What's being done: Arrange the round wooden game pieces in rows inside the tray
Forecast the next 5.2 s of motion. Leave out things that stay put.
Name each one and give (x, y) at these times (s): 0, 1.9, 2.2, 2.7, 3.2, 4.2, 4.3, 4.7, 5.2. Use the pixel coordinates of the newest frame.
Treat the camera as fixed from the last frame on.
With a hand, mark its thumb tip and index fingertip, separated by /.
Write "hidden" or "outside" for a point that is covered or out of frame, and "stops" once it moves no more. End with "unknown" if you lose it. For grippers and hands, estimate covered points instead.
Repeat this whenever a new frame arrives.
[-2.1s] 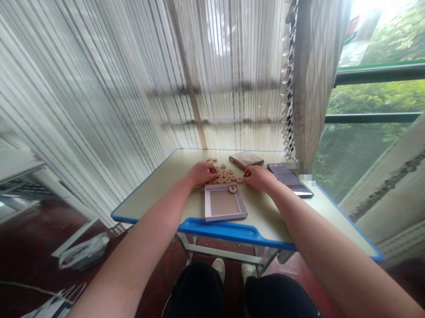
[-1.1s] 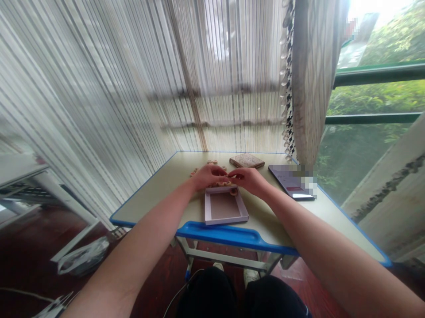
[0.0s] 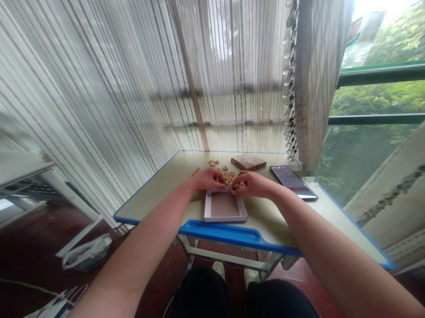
round wooden game piece: hidden (251, 180) (250, 180) (232, 197) (235, 192) stops
left hand: (226, 188)/(225, 185) (231, 194)/(223, 189) (223, 188)/(223, 187) (222, 184)/(221, 184) (222, 184)/(221, 184) (223, 184)/(223, 184) (224, 184)/(225, 184) (215, 173)/(220, 171) (206, 171)/(214, 166)
right hand: (235, 192)/(232, 187) (250, 185)/(248, 180) (248, 185)/(246, 181) (231, 203)/(228, 200) (239, 196)/(237, 196) (236, 190)/(237, 190) (236, 183)/(236, 182) (241, 176)/(234, 174) (239, 176)/(234, 178)

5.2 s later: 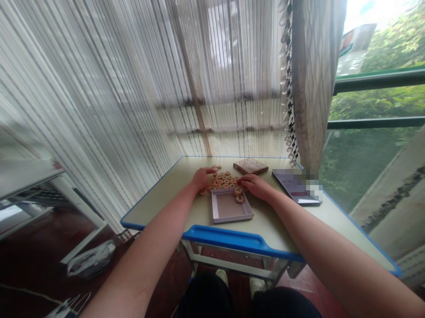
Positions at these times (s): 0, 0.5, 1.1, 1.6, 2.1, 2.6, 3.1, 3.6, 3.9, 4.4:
round wooden game piece: hidden hidden hidden hidden hidden (235, 181) (240, 185) (236, 197) stops
left hand: (209, 178)/(217, 172) (208, 177)/(214, 171) (223, 179)/(226, 176) (222, 179)/(220, 176) (223, 176)/(220, 174) (229, 181)/(230, 176) (226, 169)/(225, 167) (214, 173)/(214, 174) (213, 173)/(213, 176) (198, 168)/(202, 172)
right hand: (242, 182)/(237, 184) (247, 179)/(240, 178) (243, 177)/(239, 177) (250, 195)/(236, 184) (258, 218)/(241, 185) (235, 187)/(232, 176) (239, 189)/(238, 184) (238, 204)/(240, 198) (238, 203)/(237, 196) (239, 194)/(238, 190)

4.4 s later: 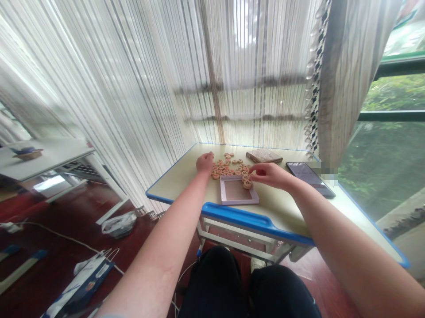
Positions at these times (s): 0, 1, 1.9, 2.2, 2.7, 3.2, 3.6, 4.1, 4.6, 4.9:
round wooden game piece: hidden hidden hidden hidden hidden hidden hidden (244, 182) (242, 192) (246, 192)
left hand: (213, 153)/(216, 157) (223, 168)/(219, 167) (223, 167)/(222, 163) (228, 165)/(226, 166) (227, 157)/(228, 163) (233, 159)/(233, 156) (241, 167)/(242, 163) (235, 175)/(236, 172) stops
right hand: (251, 178)/(250, 176) (252, 169)/(252, 169) (252, 173)/(251, 171) (252, 173)/(251, 172) (250, 173)/(249, 171) (248, 171)/(246, 169) (246, 171)/(242, 163) (245, 183)/(243, 177) (244, 195)/(242, 193) (249, 195)/(247, 193)

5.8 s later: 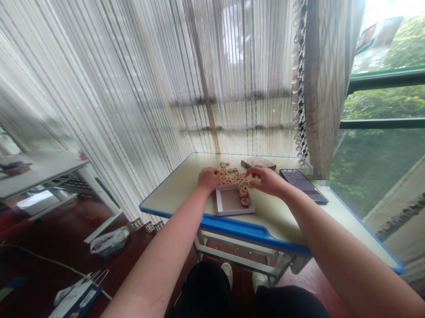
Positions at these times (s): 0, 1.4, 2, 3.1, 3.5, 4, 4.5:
left hand: (219, 174)/(220, 176) (208, 173)/(208, 164) (223, 174)/(225, 173) (217, 172)/(222, 169) (216, 174)/(222, 171) (222, 176)/(222, 172) (226, 171)/(225, 166)
right hand: (251, 182)/(247, 177) (242, 177)/(237, 175) (243, 176)/(240, 176) (254, 181)/(245, 178) (254, 178)/(247, 174) (252, 178)/(246, 173) (243, 176)/(240, 171)

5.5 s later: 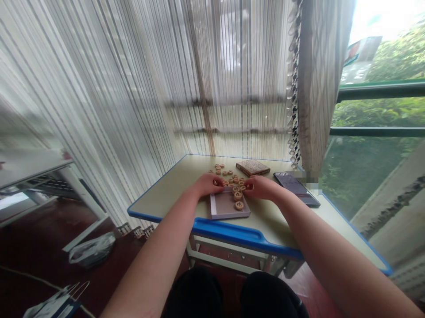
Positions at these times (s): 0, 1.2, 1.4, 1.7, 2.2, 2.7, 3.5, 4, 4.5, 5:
round wooden game piece: (246, 186) (243, 187) (240, 196) (238, 198) (238, 199) (252, 190) (249, 193) (244, 194) (241, 197) (241, 196)
left hand: (224, 189)/(224, 186) (224, 180)/(222, 180) (225, 182)/(222, 181) (225, 182)/(222, 183) (224, 182)/(221, 182) (237, 201)/(238, 177) (240, 205)/(243, 181) (240, 206)/(242, 181) (218, 171)/(223, 170) (205, 173)/(205, 172)
right hand: (245, 191)/(245, 188) (245, 192)/(242, 186) (243, 203)/(240, 197) (241, 203)/(238, 199) (240, 204)/(238, 200) (250, 199)/(251, 197) (250, 203)/(251, 200) (246, 202)/(244, 197) (242, 204)/(241, 197) (240, 197)/(240, 193)

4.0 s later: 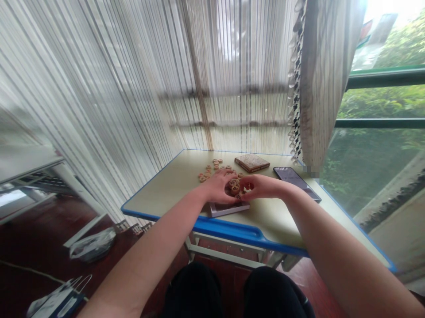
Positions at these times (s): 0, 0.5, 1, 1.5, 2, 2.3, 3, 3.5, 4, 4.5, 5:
shallow white cardboard tray: (228, 201) (227, 199) (227, 199) (227, 199) (227, 199) (227, 199) (223, 196) (220, 191) stops
round wooden game piece: hidden hidden hidden hidden hidden hidden hidden (210, 171) (227, 174) (227, 187) (225, 192)
left hand: (238, 203)/(240, 177) (215, 166)/(220, 165) (202, 168)/(202, 167) (214, 175)/(212, 171) (213, 178)/(211, 175) (210, 175)/(210, 169) (211, 172)/(209, 168) (213, 170)/(212, 165) (227, 179)/(226, 174) (212, 167)/(211, 160) (208, 167)/(208, 163)
right hand: (244, 199)/(242, 193) (240, 200)/(239, 193) (238, 193)/(238, 190) (245, 173)/(245, 164) (244, 173)/(244, 165) (239, 174)/(239, 164) (237, 211)/(229, 174) (230, 205)/(227, 170) (228, 180)/(225, 172) (228, 192)/(227, 188) (225, 198)/(224, 194)

